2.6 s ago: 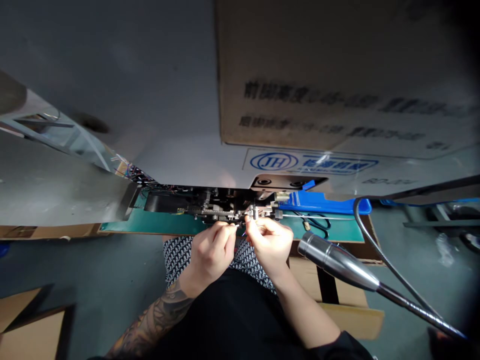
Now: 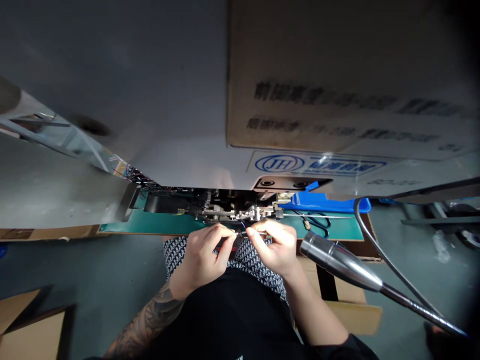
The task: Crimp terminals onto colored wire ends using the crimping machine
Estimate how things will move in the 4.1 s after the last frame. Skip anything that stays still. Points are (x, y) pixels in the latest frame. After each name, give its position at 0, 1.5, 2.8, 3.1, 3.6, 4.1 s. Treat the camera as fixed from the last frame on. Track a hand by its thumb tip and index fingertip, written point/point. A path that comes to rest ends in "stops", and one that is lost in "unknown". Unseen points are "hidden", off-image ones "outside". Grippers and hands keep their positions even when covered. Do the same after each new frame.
left hand: (231, 235)/(233, 238) (232, 235)/(234, 239) (234, 229)/(235, 232) (230, 231)/(235, 233) (231, 239)/(235, 244) (239, 247)/(243, 231)
right hand: (249, 230)/(250, 238) (245, 225)/(242, 232) (249, 218)/(245, 226) (247, 223)/(243, 228) (238, 239)/(235, 237) (243, 239)/(239, 242)

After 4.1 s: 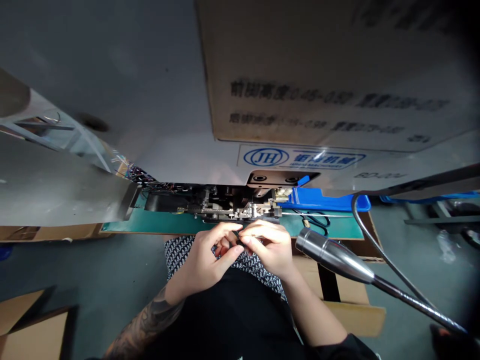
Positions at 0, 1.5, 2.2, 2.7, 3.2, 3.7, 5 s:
left hand: (238, 245)/(242, 229) (240, 244)/(231, 238) (239, 239)/(236, 248) (234, 237)/(234, 247) (236, 237)/(234, 241) (230, 228)/(229, 237) (236, 242)/(235, 245)
right hand: (241, 237)/(238, 240) (242, 242)/(242, 247) (249, 239)/(249, 249) (249, 242)/(245, 242) (242, 239)/(237, 244) (236, 244)/(233, 245) (243, 242)/(241, 248)

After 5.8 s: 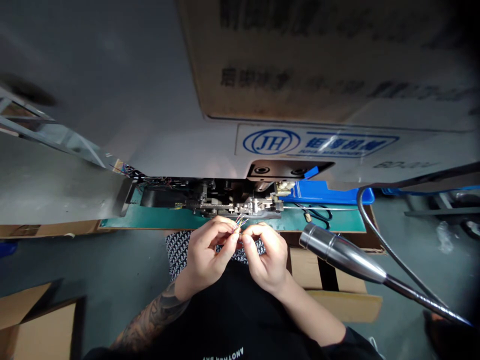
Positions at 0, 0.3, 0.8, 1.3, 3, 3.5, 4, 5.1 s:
black cable with colored wire ends: (239, 226) (239, 227) (241, 228) (241, 229) (228, 227) (238, 229) stops
right hand: (246, 235)/(244, 244) (246, 236)/(243, 245) (247, 236)/(243, 246) (247, 234)/(242, 244) (225, 242)/(231, 237) (244, 241)/(241, 241) (246, 241)/(243, 246) (245, 240)/(242, 248)

